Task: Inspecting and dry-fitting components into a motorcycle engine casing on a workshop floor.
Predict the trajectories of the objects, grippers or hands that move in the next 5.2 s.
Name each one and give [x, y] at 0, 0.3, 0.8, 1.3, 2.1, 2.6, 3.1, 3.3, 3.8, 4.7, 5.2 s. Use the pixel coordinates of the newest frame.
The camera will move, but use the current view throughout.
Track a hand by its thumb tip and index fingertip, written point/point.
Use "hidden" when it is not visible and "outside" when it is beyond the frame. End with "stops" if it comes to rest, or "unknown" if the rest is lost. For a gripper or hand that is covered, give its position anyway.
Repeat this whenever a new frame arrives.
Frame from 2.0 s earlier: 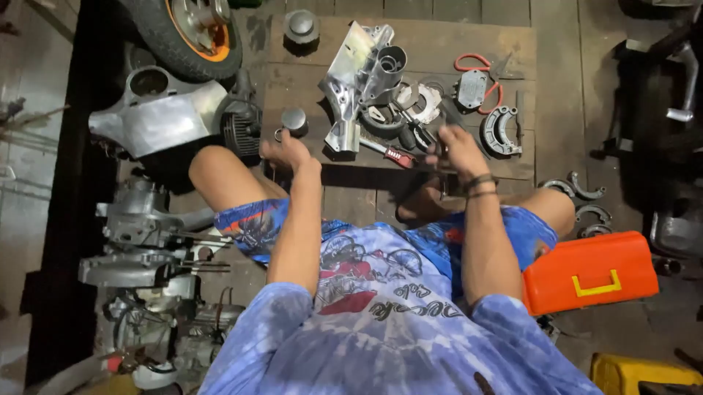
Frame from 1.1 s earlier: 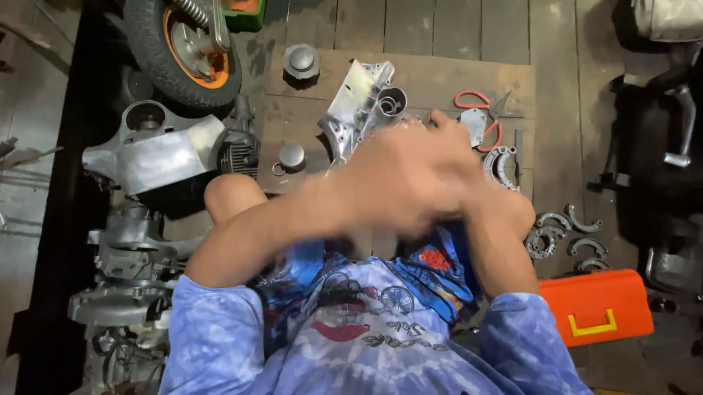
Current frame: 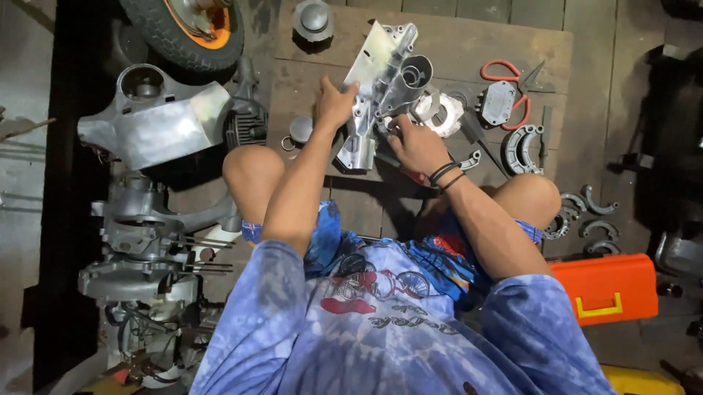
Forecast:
polished aluminium casing with tube socket: [378, 88] [381, 88] [401, 84] [409, 86] stops
small dark piece of sandpaper: [393, 127] [400, 125] [414, 114] stops
left hand: [357, 85]/[324, 79] [367, 98]/[339, 88] [397, 82]/[373, 66] [411, 79]/[389, 65] [417, 71]/[396, 57] [420, 71]/[399, 55] [417, 72]/[396, 58] stops
right hand: [393, 139]/[401, 128] [402, 132]/[402, 118] [418, 122]/[412, 109] [418, 121]/[416, 112] [415, 117]/[416, 109] stops

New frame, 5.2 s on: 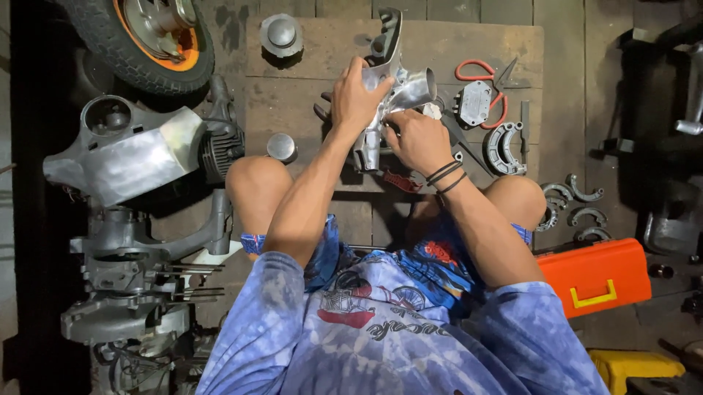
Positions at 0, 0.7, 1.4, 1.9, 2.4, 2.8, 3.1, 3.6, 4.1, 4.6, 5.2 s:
small dark piece of sandpaper: [390, 125] [389, 123] [388, 125] [390, 123] [392, 122] [388, 126] [388, 127] [385, 123] [382, 126] [379, 126] [375, 127]
left hand: [391, 81]/[366, 70] [390, 81]/[367, 69] [391, 81]/[367, 68] [391, 79]/[367, 67] [389, 79]/[366, 68] [386, 79]/[362, 68] [386, 80]/[362, 69] [381, 78]/[357, 70] [379, 79]/[354, 70] [375, 78]/[351, 70] [373, 79]/[345, 71]
right hand: [390, 132]/[392, 119] [392, 128]/[391, 117] [392, 133]/[393, 120] [392, 130]/[393, 116] [394, 132]/[391, 117] [392, 132]/[388, 123] [392, 133]/[386, 124] [389, 131]/[383, 122] [388, 134]/[379, 126] [384, 134]/[376, 124] [380, 136]/[372, 123]

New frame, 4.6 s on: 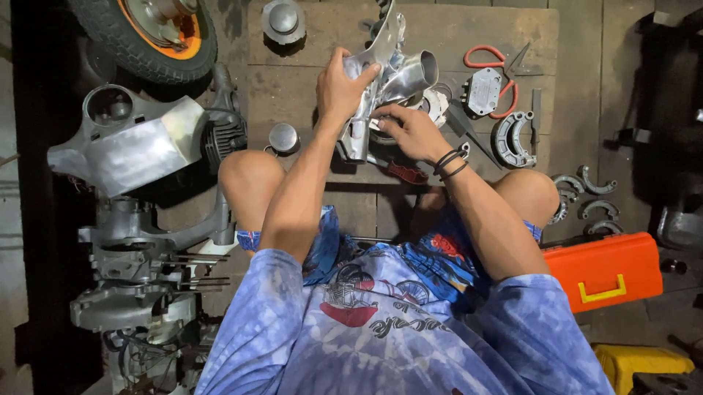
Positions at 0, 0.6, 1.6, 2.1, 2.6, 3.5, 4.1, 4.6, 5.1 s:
small dark piece of sandpaper: [379, 118] [375, 119] [374, 121] [375, 118] [375, 119] [381, 108] [407, 103] [435, 83] [438, 87]
right hand: [384, 126]/[376, 116] [381, 128]/[372, 115] [376, 131]/[369, 118] [377, 126]/[373, 115] [377, 127]/[373, 118] [382, 112]/[383, 103] [411, 102]/[416, 97] [428, 93]/[439, 73] [431, 94]/[438, 78]

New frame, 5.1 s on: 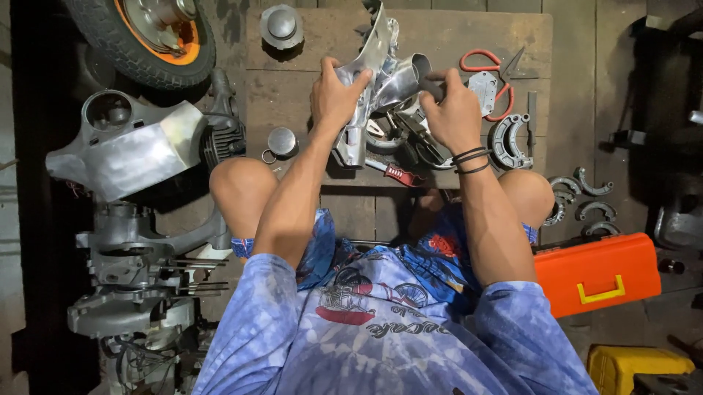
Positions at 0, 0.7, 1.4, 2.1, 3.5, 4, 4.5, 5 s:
small dark piece of sandpaper: [433, 89] [410, 88] [406, 83] [399, 86] stops
left hand: [367, 74]/[339, 66] [377, 75]/[349, 65] [381, 78]/[354, 69] stops
right hand: [426, 96]/[433, 80] [405, 95]/[412, 81] [401, 88]/[412, 79] [397, 90]/[406, 81] [404, 94]/[406, 83] stops

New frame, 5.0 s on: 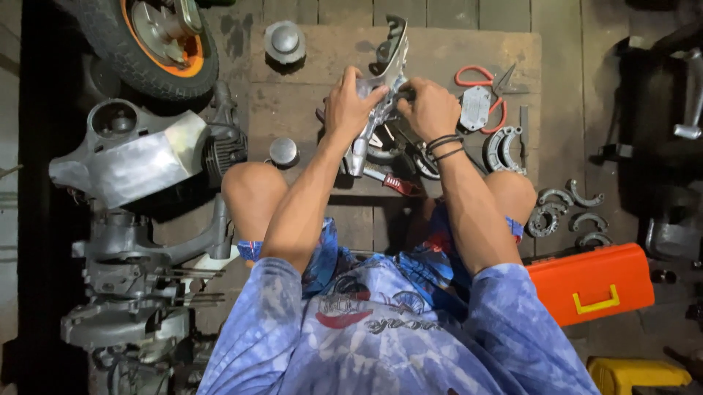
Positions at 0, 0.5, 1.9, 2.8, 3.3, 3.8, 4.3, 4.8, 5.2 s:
small dark piece of sandpaper: [405, 95] [406, 96] [403, 92] [412, 92] [405, 96] [405, 97] [420, 100] stops
right hand: [405, 104]/[407, 91] [405, 104]/[409, 92] [402, 100]/[408, 89] [408, 100]/[414, 91] [405, 104]/[410, 92] [402, 105]/[404, 92] [418, 107]/[422, 97] stops

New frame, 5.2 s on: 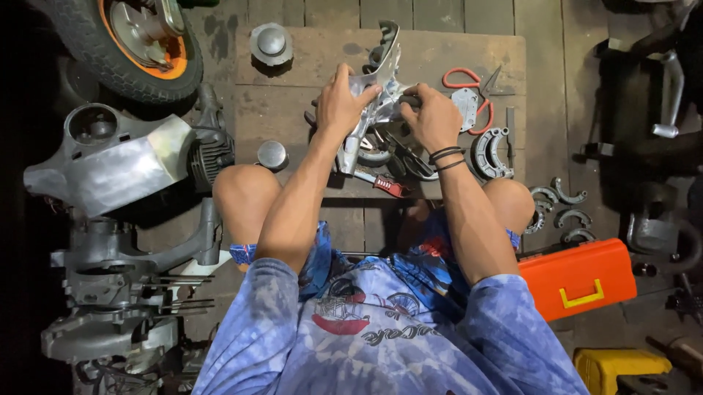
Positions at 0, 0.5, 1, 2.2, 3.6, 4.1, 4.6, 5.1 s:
small dark piece of sandpaper: [410, 101] [406, 106] [395, 111] [391, 113] [389, 115] [402, 117] [394, 114] [390, 116]
left hand: [378, 89]/[351, 77] [375, 88]/[349, 77] [374, 91]/[348, 76] [376, 93]/[350, 78] [372, 91]/[345, 77] [365, 95]/[337, 80] [373, 93]/[347, 76] [375, 96]/[348, 74]
right hand: [406, 108]/[412, 95] [399, 109]/[405, 100] [392, 115]/[396, 103] [388, 119]/[391, 110] [387, 120]/[390, 110] [399, 122]/[402, 111] [393, 117]/[390, 112] [388, 119]/[385, 115]

